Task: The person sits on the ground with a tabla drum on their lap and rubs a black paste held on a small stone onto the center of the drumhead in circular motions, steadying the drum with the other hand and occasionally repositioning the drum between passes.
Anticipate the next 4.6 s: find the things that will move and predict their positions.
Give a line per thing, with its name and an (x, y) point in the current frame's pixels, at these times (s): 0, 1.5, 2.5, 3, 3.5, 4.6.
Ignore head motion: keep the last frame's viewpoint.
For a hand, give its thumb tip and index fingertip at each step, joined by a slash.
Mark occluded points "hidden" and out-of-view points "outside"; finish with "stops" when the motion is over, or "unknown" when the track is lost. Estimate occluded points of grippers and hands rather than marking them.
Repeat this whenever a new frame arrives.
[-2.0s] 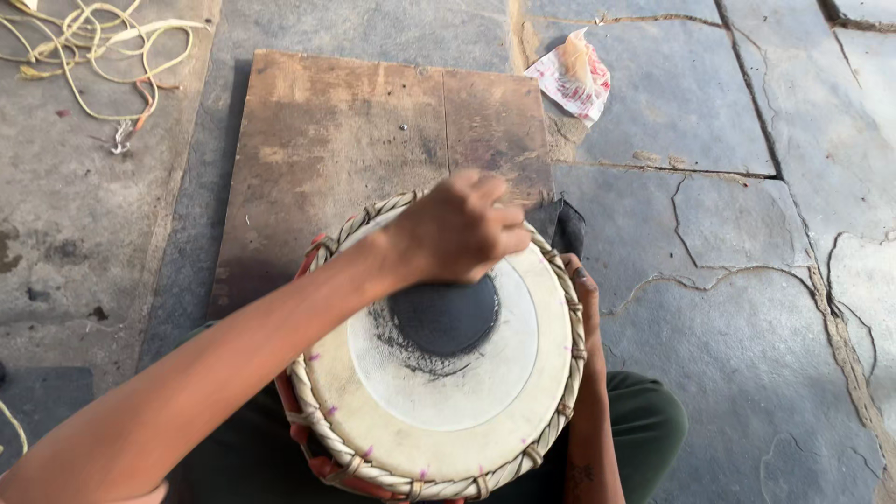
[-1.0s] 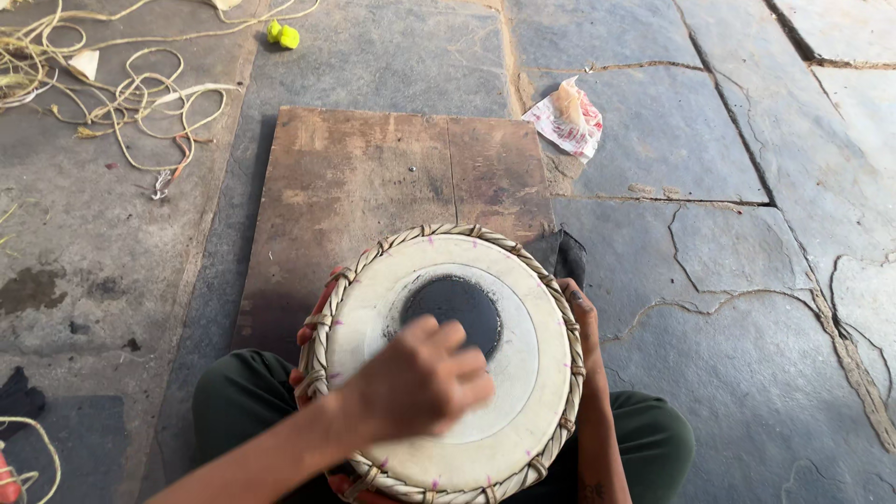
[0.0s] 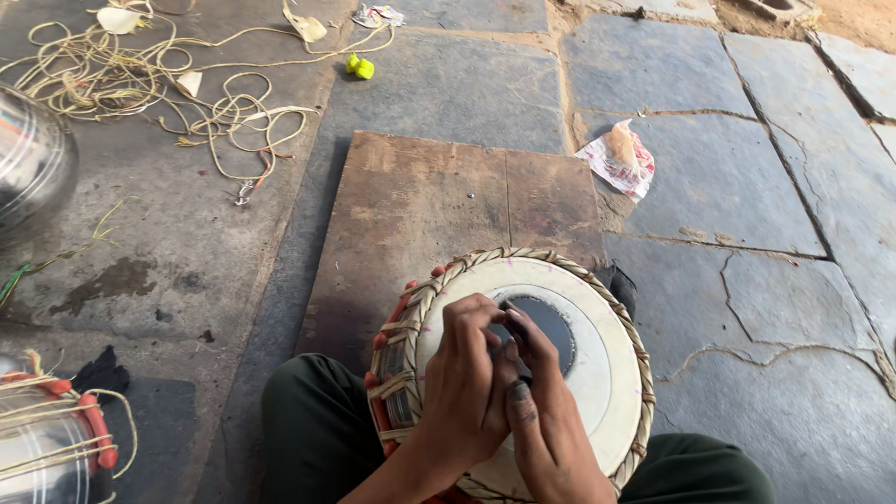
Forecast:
tabla drum: (518, 375) (519, 377) (521, 383) (517, 392) (515, 392) (510, 396)
small dark polishing stone: (507, 353) hidden hidden (487, 345) (509, 288) hidden
left hand: (508, 349)/(499, 312) (418, 280)/(435, 288) (421, 274)/(449, 277) (419, 270)/(452, 276) (416, 278)/(447, 276) (413, 293)/(444, 288)
right hand: (518, 382)/(519, 317) (490, 409)/(472, 366) (438, 397)/(446, 363) (469, 354)/(476, 331) (472, 322)/(482, 303) (462, 365)/(485, 336)

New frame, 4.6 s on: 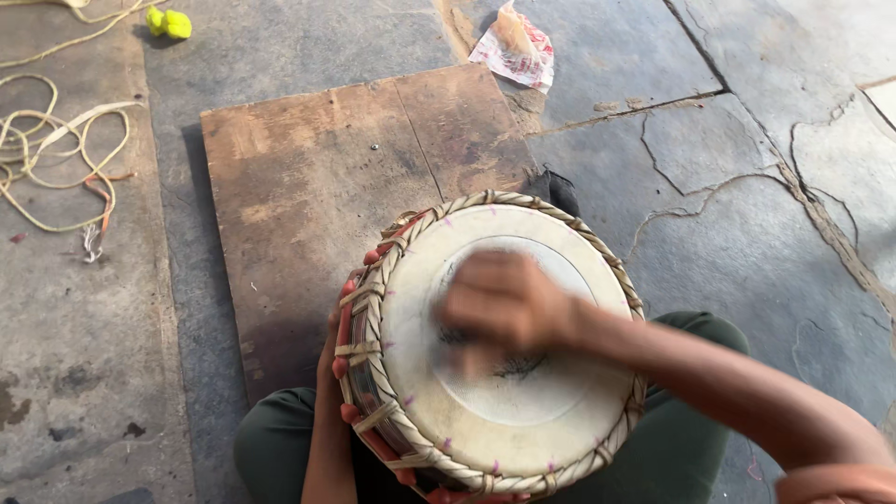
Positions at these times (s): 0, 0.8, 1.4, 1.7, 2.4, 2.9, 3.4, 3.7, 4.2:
tabla drum: (494, 347) (494, 346) (493, 347) (491, 341) (494, 341) (490, 343) (479, 327) (489, 328) (507, 313)
small dark polishing stone: hidden hidden hidden hidden hidden hidden (477, 273) (504, 250) hidden
left hand: (353, 285)/(384, 264) (342, 286)/(368, 243) (344, 322)/(359, 271) (349, 309)/(361, 256) (361, 280)/(380, 243) (375, 329)/(383, 295) (380, 315)/(390, 295) (335, 264)/(344, 255) (412, 268)/(424, 224)
right hand: (442, 363)/(455, 319) (441, 390)/(442, 319) (449, 443)/(464, 383) (454, 365)/(475, 345) (486, 429)/(491, 403) (471, 428)/(479, 397) (455, 310)/(462, 285) (471, 326)/(477, 293) (450, 379)/(451, 365)

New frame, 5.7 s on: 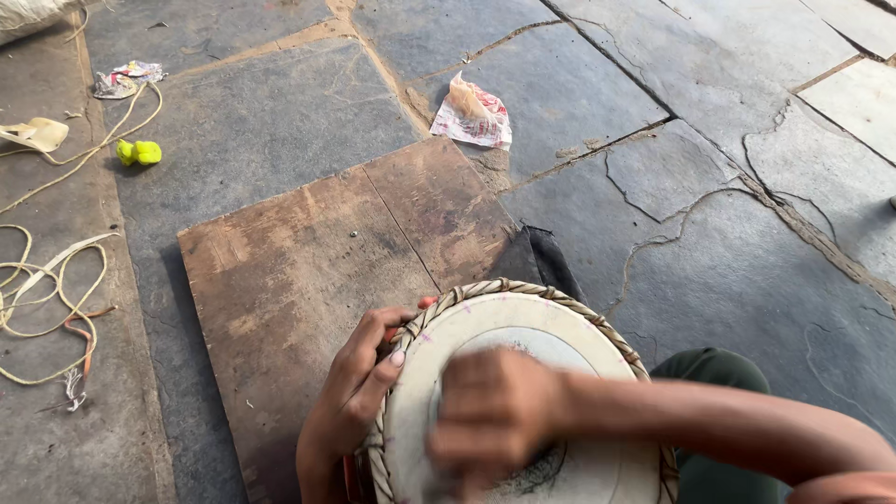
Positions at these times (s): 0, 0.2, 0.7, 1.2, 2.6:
right hand: (440, 465)/(453, 436) (473, 439)/(484, 413) (480, 461)/(502, 440) (441, 412)/(463, 385) outside/(481, 479)

